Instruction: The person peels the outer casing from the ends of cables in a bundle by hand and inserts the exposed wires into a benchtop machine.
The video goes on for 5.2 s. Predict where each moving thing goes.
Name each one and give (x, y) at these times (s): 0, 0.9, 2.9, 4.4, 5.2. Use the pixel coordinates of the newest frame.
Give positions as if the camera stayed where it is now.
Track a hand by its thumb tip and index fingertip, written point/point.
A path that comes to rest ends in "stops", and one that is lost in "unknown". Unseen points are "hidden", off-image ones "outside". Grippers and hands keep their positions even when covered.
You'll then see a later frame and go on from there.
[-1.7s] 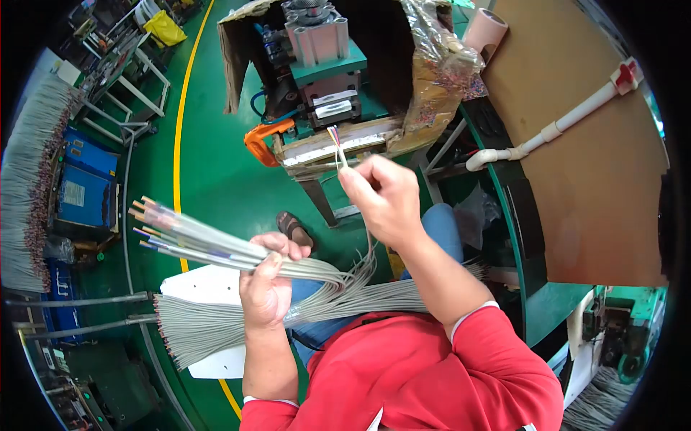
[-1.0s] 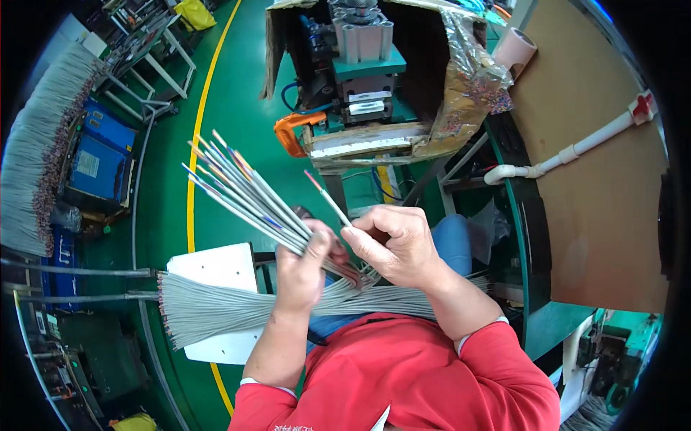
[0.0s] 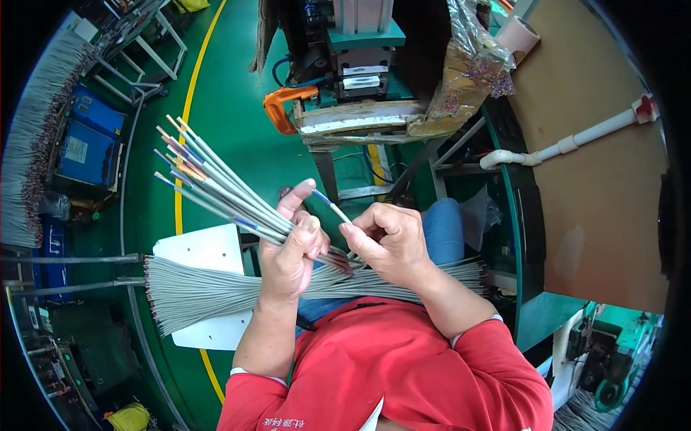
bundle of grey cables: (262, 219) (266, 201) (263, 213) (261, 208) (258, 211)
single grey cable: (345, 220) (341, 230) (336, 236) (368, 140) hidden
left hand: (309, 217)/(313, 188) (316, 203)/(322, 196) (321, 222)/(315, 221) (305, 210)/(304, 200) (299, 212)/(300, 209)
right hand: (346, 227)/(363, 233) (343, 243)/(361, 249) (337, 249)/(352, 258) (363, 153)/(371, 162) (341, 233)/(348, 231)

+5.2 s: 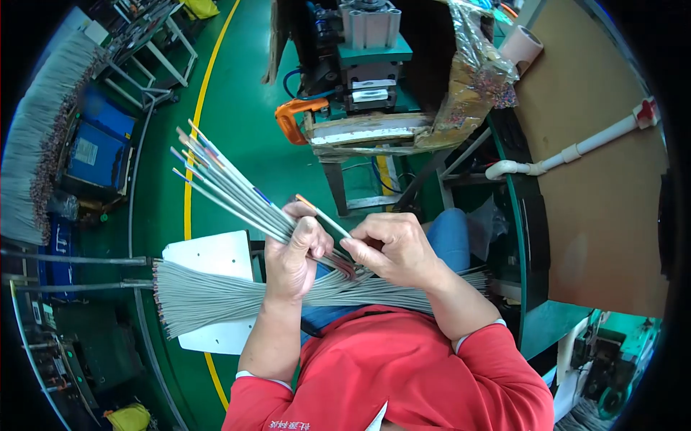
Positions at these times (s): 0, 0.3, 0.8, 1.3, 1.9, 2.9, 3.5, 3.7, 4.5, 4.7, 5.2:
bundle of grey cables: (270, 219) (280, 223) (266, 222) (276, 219) (275, 224) (256, 220) (249, 223) (253, 219) (302, 221) (277, 226) (275, 248)
single grey cable: (341, 231) (343, 238) (341, 233) (335, 239) (341, 239) (380, 153) (389, 137) (389, 138) hidden hidden hidden
single grey cable: hidden hidden hidden hidden hidden hidden hidden hidden (346, 210) (347, 220) (343, 230)
left hand: (310, 221)/(311, 218) (327, 227)/(328, 223) (302, 211)/(314, 206) (318, 218)/(324, 219) (330, 230)/(323, 235) (290, 214)/(289, 219) (286, 218)/(285, 220) (292, 220)/(294, 217) (347, 232)/(347, 229) (314, 223)/(324, 220) (328, 241)/(331, 218)
right hand: (349, 242)/(356, 240) (344, 245)/(354, 245) (346, 242)/(353, 248) (345, 247)/(345, 256) (344, 251)/(350, 258) (380, 163)/(386, 180) (378, 107)/(378, 124) (381, 111)/(379, 128) (347, 217)/(351, 212) (350, 227)/(358, 227) (344, 239)/(358, 242)

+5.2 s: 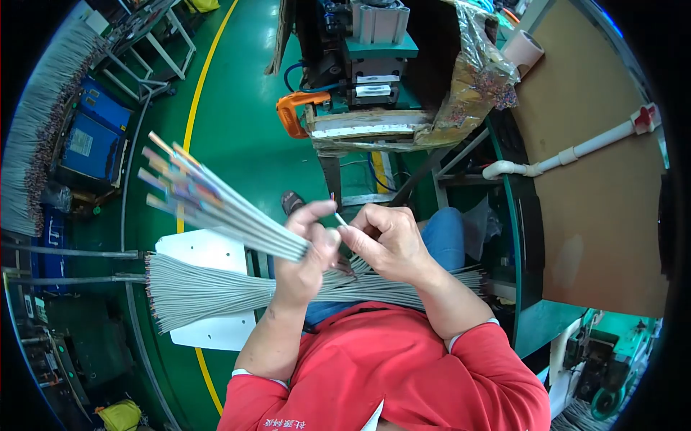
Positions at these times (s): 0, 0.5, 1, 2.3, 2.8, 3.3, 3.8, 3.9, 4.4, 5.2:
bundle of grey cables: (275, 239) (269, 207) (272, 212) (237, 211) (239, 208) (238, 227) (246, 267) (249, 271) (291, 204) (316, 181)
single grey cable: (343, 223) (335, 228) (335, 226) (392, 138) (387, 141) (422, 196) hidden hidden hidden hidden
left hand: (329, 232)/(333, 210) (311, 204)/(319, 201) (324, 218)/(324, 217) (278, 210)/(268, 222) (281, 213)/(273, 220) (262, 213)/(274, 217) (271, 250)/(285, 255) (270, 251)/(284, 255) (287, 178)/(299, 185) (306, 152)/(311, 159)
right hand: (345, 231)/(358, 235) (342, 237)/(346, 241) (342, 234)/(346, 240) (384, 124)/(385, 143) (381, 98)/(380, 113) (420, 188)/(422, 186) (429, 249)/(435, 236) (428, 249)/(433, 239) (415, 247)/(417, 240) (424, 148)/(430, 138)

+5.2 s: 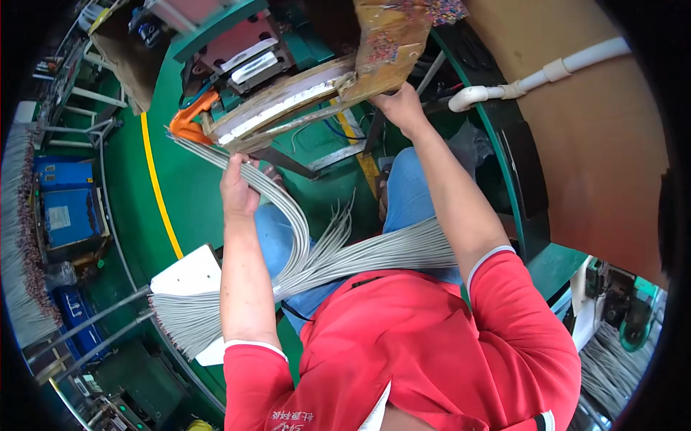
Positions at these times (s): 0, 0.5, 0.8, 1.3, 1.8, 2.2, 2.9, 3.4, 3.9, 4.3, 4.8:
bundle of grey cables: (255, 178) (256, 181) (242, 193) (235, 241) (236, 252) (238, 256) (236, 256) (236, 249) (236, 250) (229, 249) (227, 248)
left hand: (233, 154)/(242, 156) (235, 159)/(243, 156) (218, 170)/(229, 170) (198, 233)/(211, 239) (195, 255)/(205, 245) (197, 263)/(203, 256) (199, 261)/(206, 254) (195, 255)/(205, 257) stops
right hand: (367, 95)/(374, 80) (372, 99)/(380, 80) (414, 100)/(426, 79) outside outside outside unknown

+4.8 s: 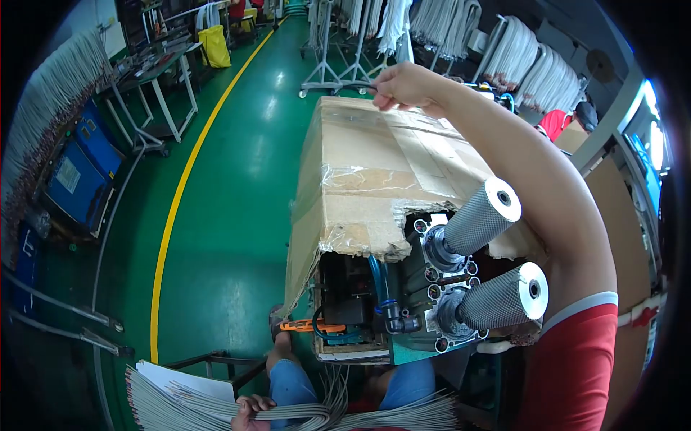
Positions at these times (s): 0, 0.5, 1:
black cord: (367, 85) (348, 85) (336, 105)
right hand: (378, 93)/(375, 99) (359, 89)/(354, 91) (363, 108)/(352, 108)

